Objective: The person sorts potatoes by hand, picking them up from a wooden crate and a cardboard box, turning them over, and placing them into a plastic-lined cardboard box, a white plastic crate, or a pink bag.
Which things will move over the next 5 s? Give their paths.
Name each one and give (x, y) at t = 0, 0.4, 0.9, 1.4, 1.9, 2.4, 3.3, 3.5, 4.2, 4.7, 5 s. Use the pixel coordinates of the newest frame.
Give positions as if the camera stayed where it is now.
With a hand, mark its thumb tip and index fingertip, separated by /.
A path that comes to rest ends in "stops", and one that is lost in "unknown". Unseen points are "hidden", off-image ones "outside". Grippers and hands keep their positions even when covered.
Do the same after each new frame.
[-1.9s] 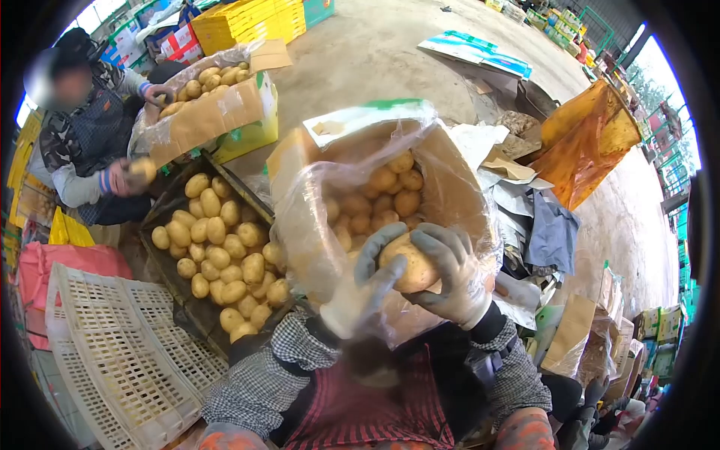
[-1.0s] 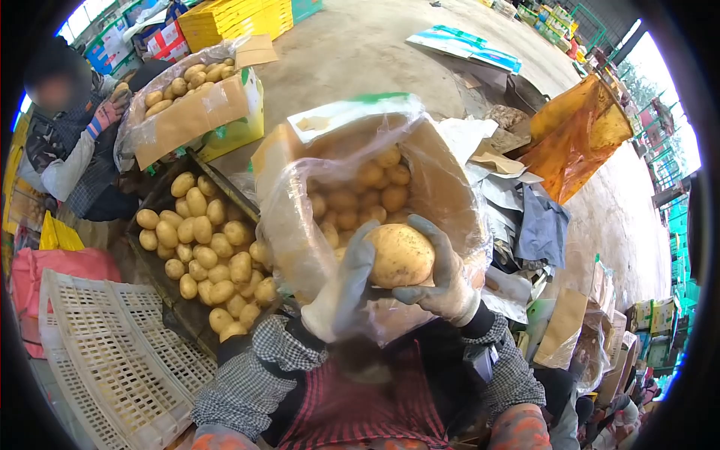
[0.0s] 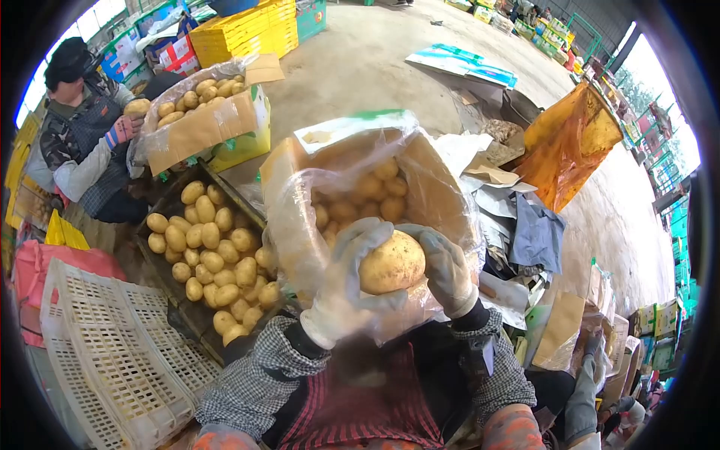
large oval potato: (391, 263) (378, 271) (338, 300) (232, 297) (250, 306) (246, 299) (238, 287) stops
smooth yellow potato: hidden hidden (192, 260) (192, 260) (192, 260) (192, 260) (205, 260) (237, 269) (231, 265) stops
round blemished potato: hidden hidden hidden hidden hidden hidden hidden hidden (370, 254) (374, 245) (316, 230)
left hand: (400, 291)/(388, 231) (384, 292)/(372, 244) (342, 328)/(324, 272) (240, 302)/(216, 287) (250, 301)/(239, 294) (281, 282)/(272, 258) (212, 266)/(200, 248) (241, 275)/(227, 257) (257, 317)/(243, 287) (264, 254)/(262, 232) (297, 253)/(290, 220)
right hand: (431, 237)/(401, 232) (422, 271)/(405, 241) (397, 272)/(386, 262) (412, 247)/(407, 235) (393, 248)/(389, 239) (395, 243)/(393, 235) (424, 244)/(415, 237) (401, 247)/(398, 240) (391, 233)/(391, 227) (371, 253)/(368, 238) (319, 255)/(304, 205)

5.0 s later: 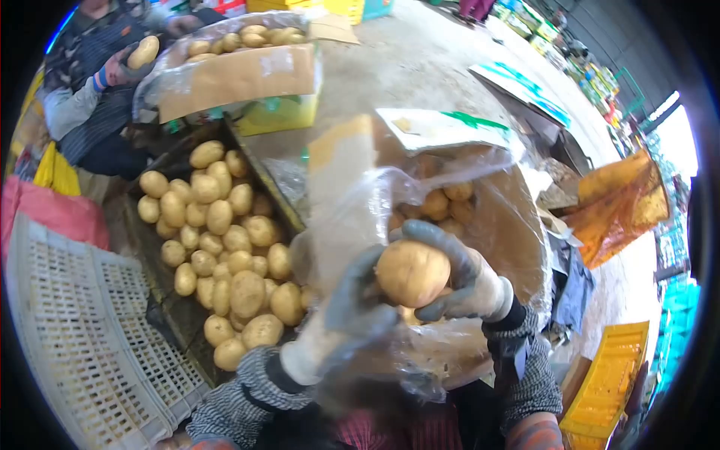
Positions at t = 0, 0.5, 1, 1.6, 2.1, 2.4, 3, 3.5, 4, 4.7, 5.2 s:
round blemished potato: (412, 272) (351, 272) (357, 276) (364, 272) (351, 280) (329, 282) (284, 335) (228, 320) (197, 309) stops
potato with a dark spot: hidden hidden hidden hidden hidden hidden hidden hidden hidden (436, 272) (390, 283)
left hand: (390, 314)/(374, 247) (368, 311)/(323, 241) (363, 309)/(333, 248) (375, 313)/(327, 253) (319, 289)/(312, 241) (357, 316)/(302, 244) (304, 354)/(284, 304) (208, 308)/(203, 290) (323, 284)/(327, 251) (402, 311)/(385, 258) (387, 299)/(370, 256)
right hand: (418, 318)/(406, 232) (378, 287)/(367, 234) (369, 290)/(371, 236) (397, 259)/(371, 234) (370, 320)/(371, 243) (348, 315)/(349, 255) (387, 271)/(388, 230) (449, 242)/(443, 228) (443, 301)/(442, 285) (454, 306)/(422, 234) (421, 272)/(401, 252)

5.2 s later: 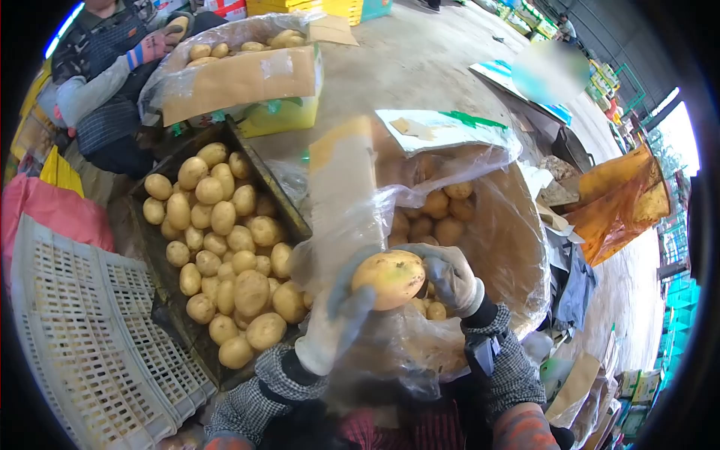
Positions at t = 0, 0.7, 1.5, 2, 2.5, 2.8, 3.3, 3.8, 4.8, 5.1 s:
potato with a dark spot: (388, 279) (171, 443) hidden hidden hidden hidden hidden hidden hidden hidden
left hand: (384, 294)/(369, 253) outside/(155, 417) outside unknown
right hand: (419, 268)/(399, 249) (390, 353)/(410, 301) (394, 341)/(406, 300) (390, 362)/(408, 322) (396, 342)/(406, 310) (394, 351)/(408, 313) (401, 334)/(411, 304) (406, 326)/(413, 300) (500, 279)/(499, 260) (471, 291)/(466, 279)

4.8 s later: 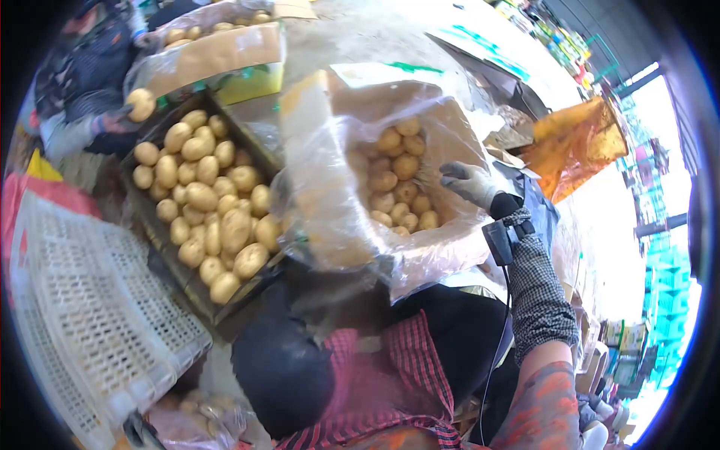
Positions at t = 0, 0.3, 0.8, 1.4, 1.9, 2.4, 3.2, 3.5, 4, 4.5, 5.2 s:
large pale potato: hidden hidden (407, 203) (338, 167) (307, 205) (287, 216) (268, 228) (268, 228) (268, 228) (268, 228) hidden
round speckled potato: hidden hidden hidden hidden hidden hidden hidden (382, 146) (294, 179) (297, 184) (263, 209)
left hand: (137, 416)/(134, 410) (174, 324)/(174, 317) (310, 156)/(318, 152) (345, 180)/(324, 141) (299, 202)/(298, 176) (282, 213)/(277, 186) (257, 174)/(251, 158) (294, 180)/(289, 160) (302, 197)/(290, 163) (294, 196)/(299, 167) (262, 226)/(262, 170)
right hand: (443, 186)/(442, 173) (427, 211)/(422, 204) (408, 204)/(406, 197) (345, 198)/(339, 129) (383, 136)/(378, 126) (380, 135)/(377, 126) (412, 207)/(414, 200) (387, 161)/(376, 134) (326, 183)/(316, 144) (310, 203)/(300, 170) (360, 186)/(355, 154)

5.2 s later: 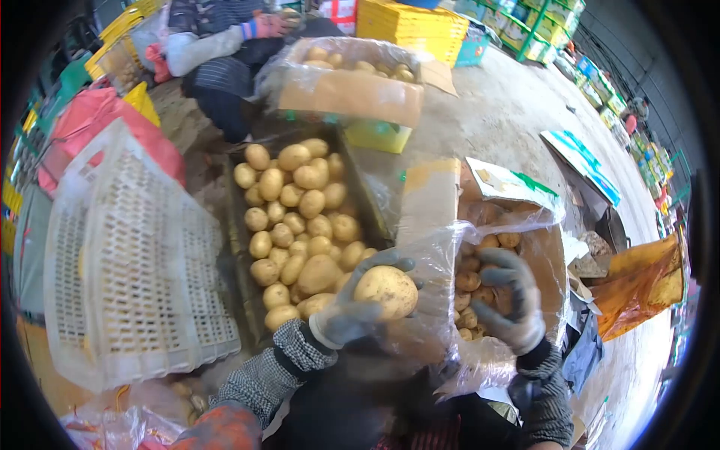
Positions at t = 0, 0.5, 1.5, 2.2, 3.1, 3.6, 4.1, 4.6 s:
clear plastic bag of potatoes: (141, 418) (141, 418) (150, 403) (164, 387) hidden hidden hidden hidden
round speckled potato: (385, 294) (193, 447) hidden hidden hidden hidden hidden hidden
golden brown potato: hidden hidden hidden hidden hidden (472, 268) (492, 244) (491, 265)
left hand: (381, 312)/(394, 253) outside/(184, 410) (121, 427)/(111, 422) (137, 406)/(135, 403) (365, 322)/(375, 308) (367, 322)/(377, 300) (382, 295)/(376, 267) (503, 267)/(500, 231)
right hand: (476, 305)/(487, 278) (537, 313)/(540, 302) (522, 315)/(520, 310) (521, 358)/(523, 351) (471, 275)/(472, 270) (470, 276)/(466, 258) (507, 243)/(497, 223) (509, 247)/(503, 233)

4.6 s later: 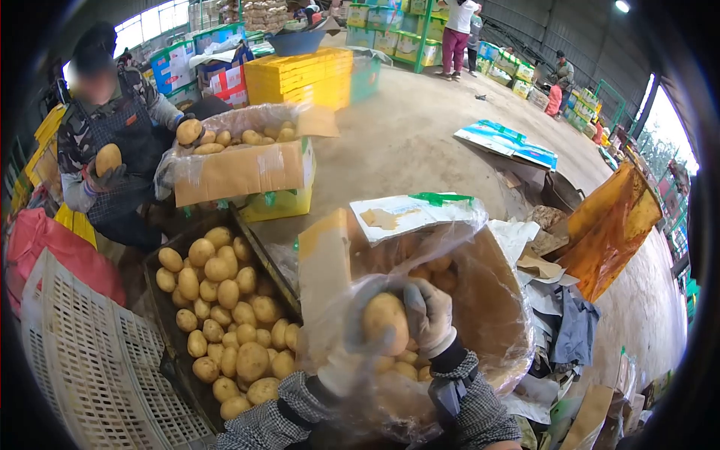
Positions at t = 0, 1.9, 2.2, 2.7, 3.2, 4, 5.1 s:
golden brown potato: (385, 323) (370, 308) (372, 308) (394, 304) (391, 305) (278, 348) hidden
left hand: (391, 327)/(384, 283) (381, 313)/(369, 295) (340, 295)/(381, 288) (360, 295)/(396, 293) (356, 298)/(394, 294) (285, 367)/(267, 325) (426, 352)/(426, 323)
right hand: (404, 294)/(397, 278) (364, 326)/(372, 279) (397, 301)/(395, 278) (384, 323)/(396, 270) (390, 313)/(394, 270) (433, 277)/(417, 266) (409, 334)/(412, 325)

